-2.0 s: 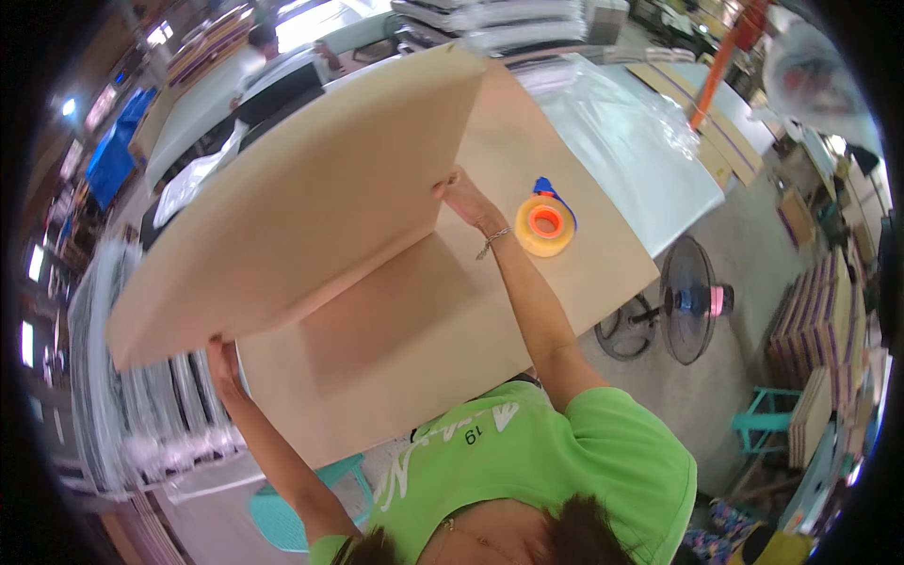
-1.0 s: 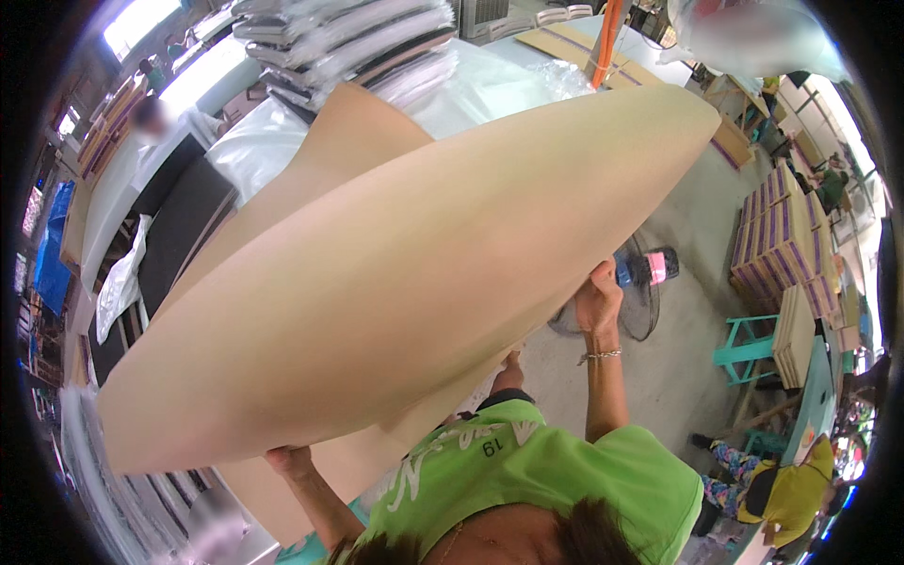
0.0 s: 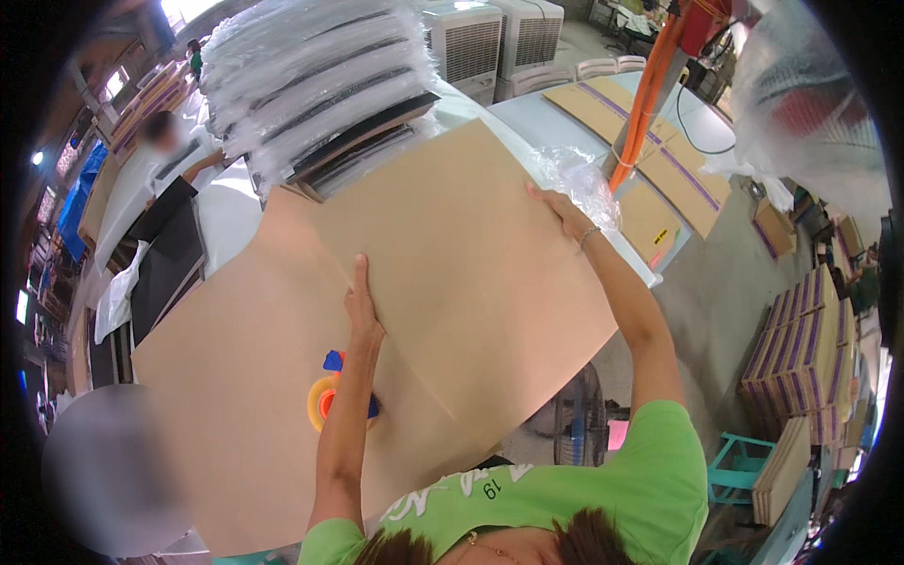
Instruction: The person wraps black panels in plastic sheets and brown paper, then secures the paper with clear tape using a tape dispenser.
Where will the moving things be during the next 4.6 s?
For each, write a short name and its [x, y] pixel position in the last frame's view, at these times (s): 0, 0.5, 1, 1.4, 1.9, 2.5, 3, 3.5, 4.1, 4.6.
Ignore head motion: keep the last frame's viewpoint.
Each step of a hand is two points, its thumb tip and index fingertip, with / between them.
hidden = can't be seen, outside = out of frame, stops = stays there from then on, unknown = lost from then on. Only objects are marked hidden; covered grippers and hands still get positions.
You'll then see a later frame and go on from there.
flat brown paper-wrapped package: [466, 275] [496, 276] [499, 277] [506, 283] [471, 282] stops
left hand: [361, 257]/[378, 265] [425, 287]/[408, 282] [392, 218]/[372, 204] [401, 226]/[379, 212] [421, 348]/[414, 328] [384, 493]/[385, 483] outside outside unknown
right hand: [527, 188]/[526, 202] [535, 209]/[540, 193] [604, 307]/[628, 298] [616, 309]/[636, 302] [565, 212]/[580, 181] [439, 322]/[441, 291] [307, 425]/[302, 415] [184, 553]/[184, 553] unknown

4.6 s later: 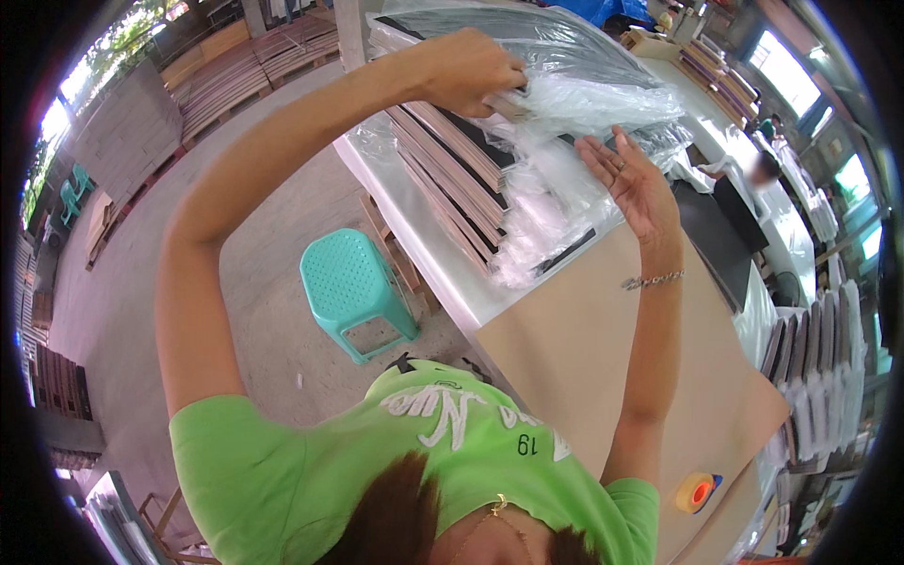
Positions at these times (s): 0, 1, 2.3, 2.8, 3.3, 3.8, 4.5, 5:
black panel in clear plastic: [544, 59] [503, 179] [750, 377] [753, 411] [744, 416] [710, 388] [713, 381] [676, 402]
left hand: [484, 108]/[503, 85] [413, 30]/[403, 42] [692, 419]/[685, 327] [785, 358]/[774, 318] [811, 317]/[807, 306] [653, 389]/[640, 349] [644, 381]/[629, 353] [653, 360]/[639, 346]
right hand: [623, 137]/[607, 129] [652, 255]/[642, 251] [734, 501]/[749, 489] [793, 505]/[795, 491] [833, 473]/[835, 455] [705, 485]/[712, 475] [709, 482]/[713, 480] [710, 440]/[702, 442]

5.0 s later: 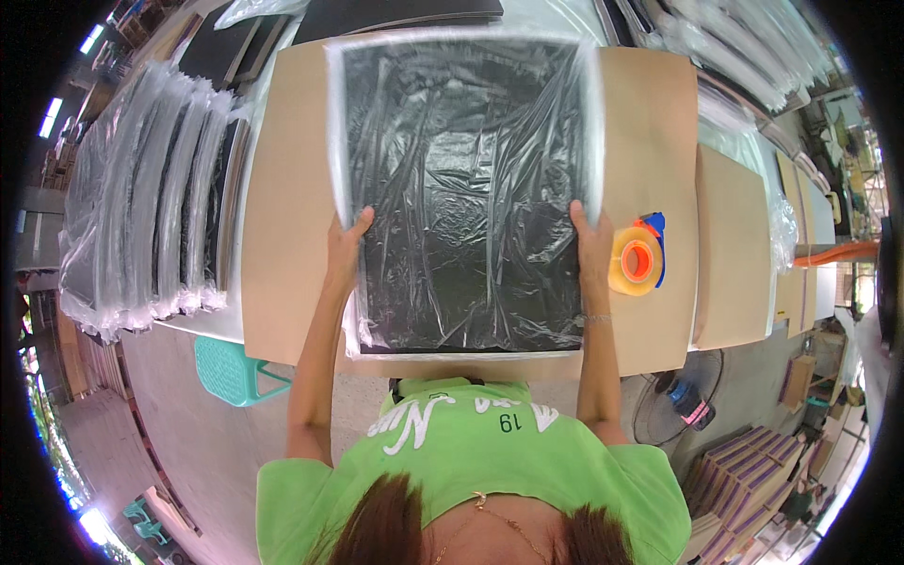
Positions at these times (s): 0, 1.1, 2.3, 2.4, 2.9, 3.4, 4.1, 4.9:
black panel in clear plastic: [469, 205] [477, 215] [482, 199] [476, 195] [482, 193] stops
left hand: [370, 211]/[364, 201] [388, 180]/[395, 189] [386, 172]/[389, 179] [377, 173]/[379, 179] [387, 171]/[392, 175] [388, 174]/[390, 173] [383, 177]/[382, 182] [398, 180]/[383, 186]
right hand: [576, 201]/[578, 203] [574, 193]/[573, 195] [572, 183]/[573, 190] [566, 178]/[568, 187] [571, 182]/[574, 190] [574, 185]/[575, 194] [573, 180]/[579, 185] [584, 184]/[592, 193]

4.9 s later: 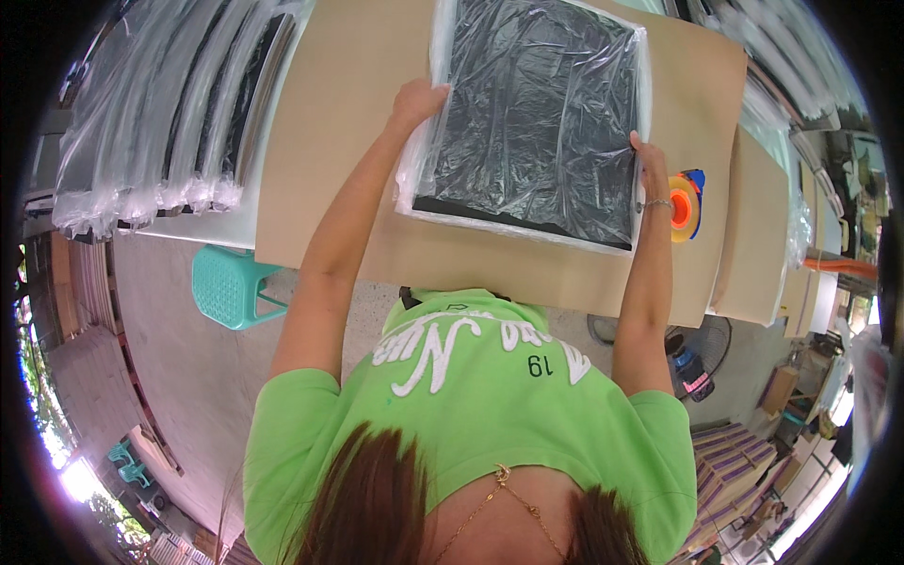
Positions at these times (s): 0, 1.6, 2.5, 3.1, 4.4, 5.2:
tape dispenser with clear tape roll: [682, 208] [668, 202] [763, 316] [757, 328] [740, 349] [737, 290]
large brown paper sheet: [487, 257] [487, 257] [487, 257] [487, 257] [644, 189] [649, 184]
left hand: [451, 87]/[429, 95] [627, 311]/[633, 309] [674, 316]/[674, 312] [677, 321]/[703, 312] [695, 298]/[691, 289] [657, 257]/[649, 259]
right hand: [630, 129]/[633, 141] [667, 202]/[687, 207] [758, 321]/[763, 320] [755, 334]/[763, 333] [739, 358]/[748, 361] [736, 296]/[748, 290]

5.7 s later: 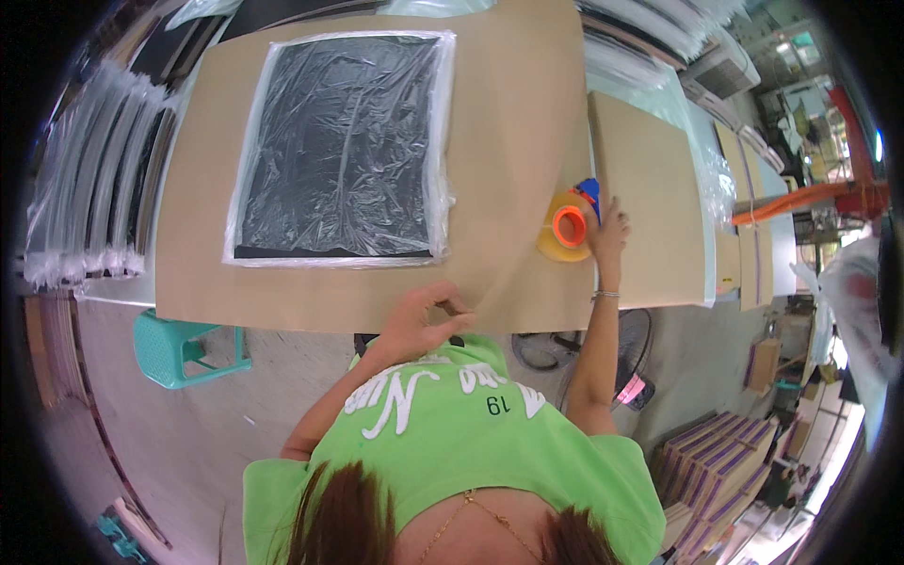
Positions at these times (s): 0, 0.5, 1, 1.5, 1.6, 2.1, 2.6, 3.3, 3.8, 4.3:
large brown paper sheet: [459, 177] [345, 283] [366, 172] [335, 117] [324, 114] [352, 114] [402, 165] [390, 168] [389, 168] [370, 143]
left hand: [468, 319]/[460, 317] [448, 331]/[447, 320] [268, 150]/[254, 129] [288, 164]/[286, 128] [289, 166]/[288, 131] [293, 168]/[287, 130] [284, 153]/[275, 135] [286, 147]/[279, 126] [280, 147]/[274, 134] [328, 44]/[332, 35]
right hand: [586, 211]/[619, 203] [559, 106]/[570, 106] [345, 136]/[357, 130] [322, 153]/[326, 142] [316, 150]/[320, 138] [277, 132]/[284, 115] [449, 148]/[478, 132] [468, 137]/[468, 144] [464, 144]/[457, 149] [290, 306]/[287, 305]

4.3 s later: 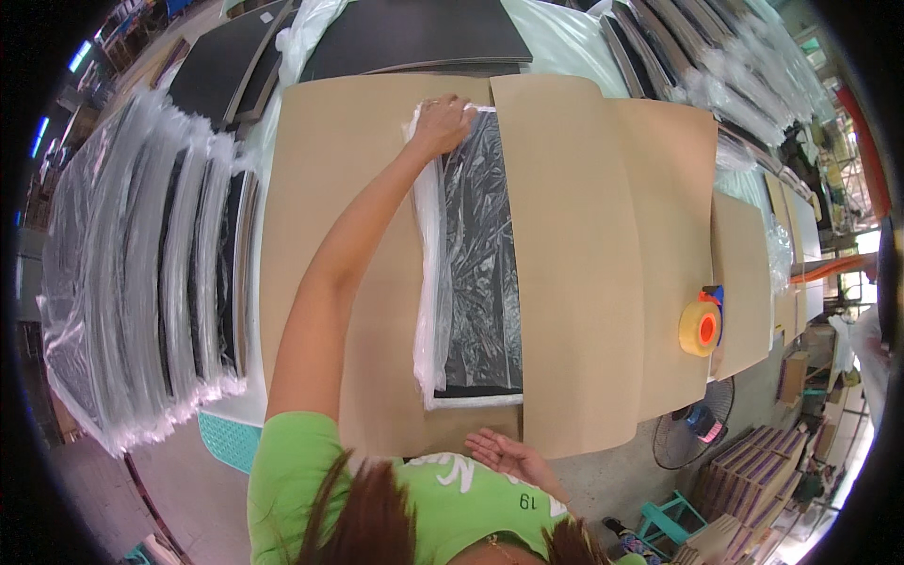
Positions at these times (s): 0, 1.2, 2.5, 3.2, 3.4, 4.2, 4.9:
black panel in clear plastic: [494, 247] [500, 255] [500, 258] [490, 251] [488, 256] [460, 243] [460, 243]
large brown paper sheet: [558, 261] [568, 268] [564, 255] [543, 247] [544, 258] [545, 274] [548, 251]
left hand: [474, 117]/[470, 103] [470, 253]/[420, 219] [473, 262]/[462, 218] [472, 270]/[458, 223] [477, 258]/[460, 217] [489, 239]/[429, 197] [477, 238]/[431, 197]
right hand: [495, 436]/[485, 433] [528, 263]/[558, 238] [522, 241]/[528, 244] [510, 244]/[513, 248] [506, 243]/[510, 246] [616, 254]/[627, 233] [601, 147]/[605, 130]

